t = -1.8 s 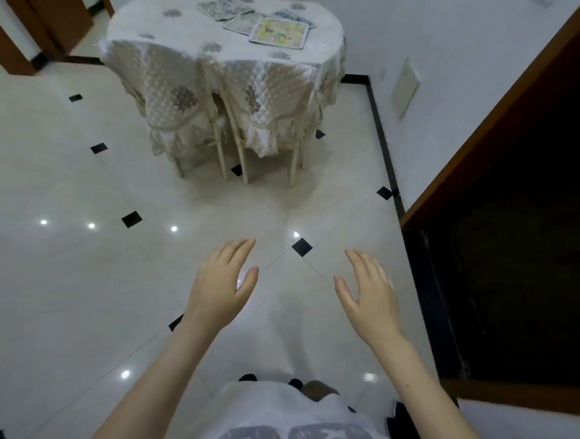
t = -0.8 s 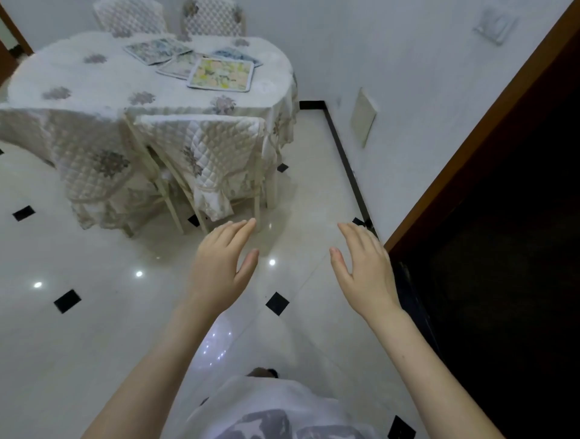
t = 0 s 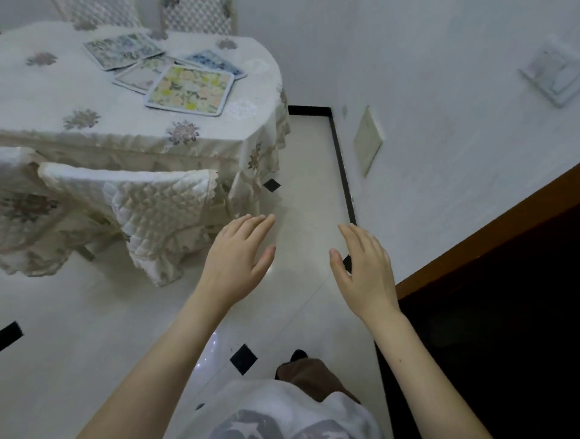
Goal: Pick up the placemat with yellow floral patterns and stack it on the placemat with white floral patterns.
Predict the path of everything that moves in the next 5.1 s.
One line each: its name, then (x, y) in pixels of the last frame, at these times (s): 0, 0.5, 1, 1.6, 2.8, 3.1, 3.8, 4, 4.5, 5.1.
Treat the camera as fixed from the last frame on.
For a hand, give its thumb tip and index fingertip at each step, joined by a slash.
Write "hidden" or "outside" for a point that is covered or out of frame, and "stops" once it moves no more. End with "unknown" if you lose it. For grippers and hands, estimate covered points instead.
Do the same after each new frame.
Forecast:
yellow floral placemat: (190, 90) (190, 90) (190, 90) (190, 90) (190, 90) (190, 90) (195, 92) (201, 96) (223, 106) (231, 112)
left hand: (270, 244)/(269, 217) (296, 162)/(292, 146) (289, 82)/(286, 75) (304, 53)/(298, 47) (223, 33)/(209, 30) (209, 58)/(191, 57) (206, 104)/(204, 106) (214, 108)/(212, 108) (238, 115)/(237, 117) (219, 93)/(212, 95)
right hand: (333, 251)/(342, 228) (347, 161)/(348, 150) (327, 85)/(330, 76) (329, 44)/(327, 40) (234, 18)/(224, 14) (215, 39)/(203, 35) (210, 67)/(208, 68) (215, 69)/(211, 71) (237, 80)/(235, 80) (224, 67)/(227, 63)

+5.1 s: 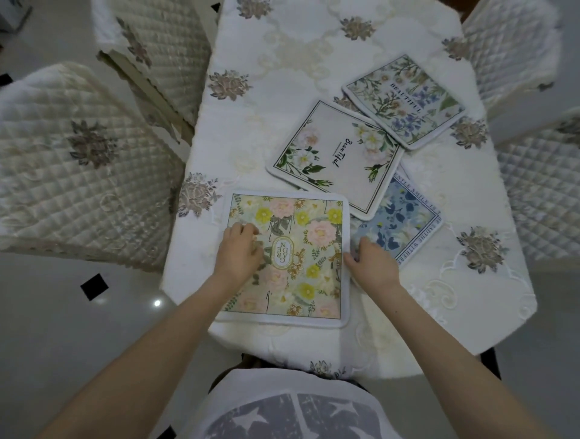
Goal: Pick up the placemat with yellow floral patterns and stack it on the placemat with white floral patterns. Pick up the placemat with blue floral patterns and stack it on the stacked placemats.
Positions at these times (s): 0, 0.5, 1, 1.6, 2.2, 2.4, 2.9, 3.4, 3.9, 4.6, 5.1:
white floral placemat: (337, 158) (342, 152) (340, 155) (343, 143) (322, 177) (307, 210) (288, 252) (286, 250) (287, 257) stops
blue floral placemat: (401, 219) (401, 219) (401, 219) (401, 219) (401, 219) (401, 219) (401, 219) (401, 219) (401, 219) (382, 209) (377, 211)
left hand: (258, 245)/(255, 232) (307, 170)/(294, 149) (304, 164)/(285, 147) (300, 134)/(294, 128) (270, 173)/(264, 168) (255, 216)/(248, 212) (234, 272)/(224, 272) (231, 277)/(216, 269) (243, 261)/(231, 235) (341, 193)/(332, 170) (329, 183)/(321, 173)
right hand: (347, 249)/(360, 255) (365, 186)/(382, 176) (357, 191)/(388, 189) (388, 168)/(397, 165) (377, 198)/(385, 192) (364, 229)/(370, 223) (346, 276)/(352, 271) (346, 272)/(346, 279) (355, 266)/(354, 276) (388, 239)/(409, 239) (392, 250)/(411, 257)

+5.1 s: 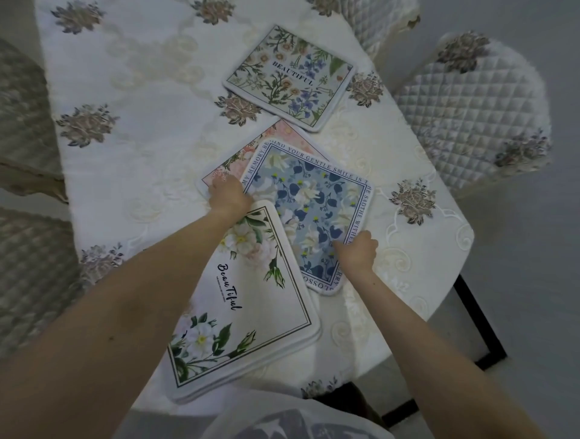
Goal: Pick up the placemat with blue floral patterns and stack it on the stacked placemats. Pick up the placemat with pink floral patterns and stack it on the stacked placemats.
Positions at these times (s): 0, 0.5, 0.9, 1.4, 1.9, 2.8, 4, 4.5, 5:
blue floral placemat: (306, 208) (317, 177) (340, 125) (265, 158) (204, 244) (228, 285) (240, 299) stops
pink floral placemat: (249, 154) (249, 154) (249, 154) (249, 154) (249, 154) (249, 154) (276, 191) (277, 180) (276, 176)
left hand: (248, 197)/(236, 188) (258, 170)/(254, 162) (264, 134)/(262, 126) (196, 181)/(187, 183) (140, 279)/(125, 286) (165, 331)/(150, 325) (226, 204)/(212, 187) (222, 180)/(204, 170) (218, 168)/(223, 164)
right hand: (335, 241)/(356, 239) (360, 217)/(366, 208) (377, 179)/(385, 173) (325, 189)/(326, 181) (266, 232)/(263, 220) (291, 273)/(294, 266) (310, 235)/(315, 239) (309, 234)/(315, 236) (314, 226)/(313, 217)

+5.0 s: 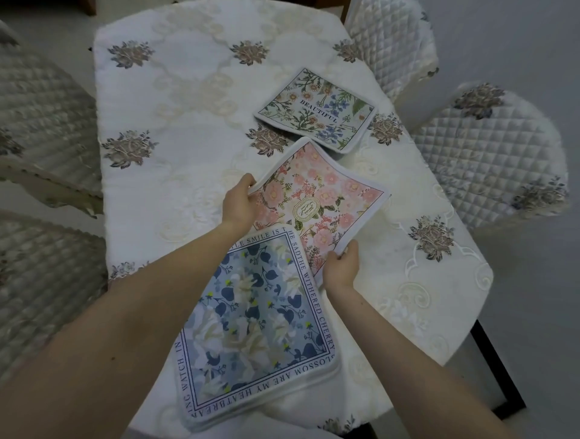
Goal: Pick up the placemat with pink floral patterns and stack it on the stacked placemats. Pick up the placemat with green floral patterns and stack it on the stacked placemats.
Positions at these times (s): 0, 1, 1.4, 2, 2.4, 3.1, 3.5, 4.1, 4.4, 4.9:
pink floral placemat: (308, 208) (284, 216) (244, 289) (251, 302) (251, 306) (249, 299) (238, 291) stops
left hand: (249, 196)/(255, 192) (212, 239)/(208, 241) (188, 342)/(180, 347) (183, 353)/(175, 362) (179, 372)/(169, 366) (187, 361)/(170, 354) (218, 291)/(206, 268) (335, 296)/(329, 273) (450, 333)/(439, 310) outside
right hand: (337, 257)/(337, 248) (338, 241)/(335, 233) (316, 277)/(308, 256) (320, 298)/(309, 282) (316, 303)/(322, 290) (311, 303)/(313, 300) (309, 269)/(311, 248) (416, 306)/(418, 283) (519, 355)/(515, 334) outside

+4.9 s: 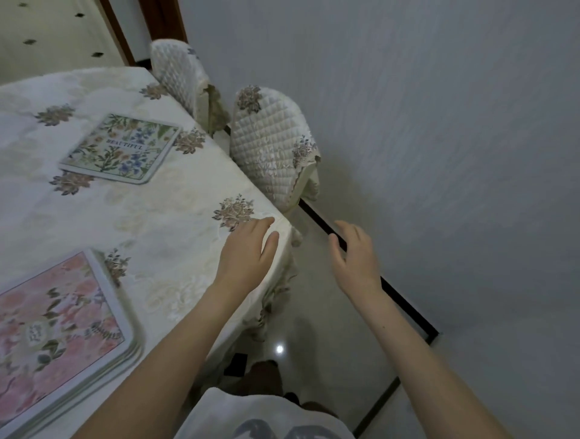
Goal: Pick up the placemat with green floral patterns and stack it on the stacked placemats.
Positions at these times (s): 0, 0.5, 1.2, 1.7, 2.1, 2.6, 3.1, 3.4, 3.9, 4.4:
left hand: (272, 232)/(271, 221) (288, 191)/(282, 189) (287, 120)/(276, 123) (271, 93)/(258, 101) (234, 104)/(222, 112) (194, 92)/(183, 103) (170, 92)/(160, 103) (151, 110)/(145, 124) (156, 145)/(157, 160) (157, 143)/(155, 154)
right hand: (332, 235)/(335, 222) (322, 193)/(324, 185) (315, 108)/(311, 104) (285, 82)/(276, 80) (239, 87)/(229, 87) (187, 80)/(175, 80) (159, 83)/(148, 87) (138, 94)/(128, 99) (110, 129)/(87, 130) (105, 129)/(89, 124)

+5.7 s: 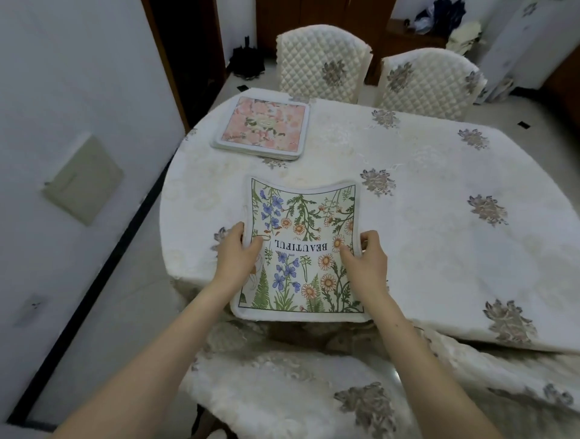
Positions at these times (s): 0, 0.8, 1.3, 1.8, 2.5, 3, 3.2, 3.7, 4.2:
green floral placemat: (300, 250) (220, 237) (189, 215) (133, 176) (179, 125) (210, 99) (214, 89) (231, 90) (258, 111)
left hand: (260, 235)/(261, 232) (167, 224)/(167, 223) (134, 197)/(137, 192) (76, 146)/(71, 141) (143, 94)/(145, 91) (185, 65)/(185, 61) (196, 53)/(195, 47) (224, 56)/(227, 56) (261, 77)/(263, 80)
right hand: (342, 243)/(355, 242) (254, 231)/(266, 230) (218, 210)/(230, 209) (154, 174)/(164, 176) (196, 125)/(203, 127) (220, 100)/(225, 104) (219, 90)/(225, 96) (228, 88)/(229, 92) (254, 113)/(255, 116)

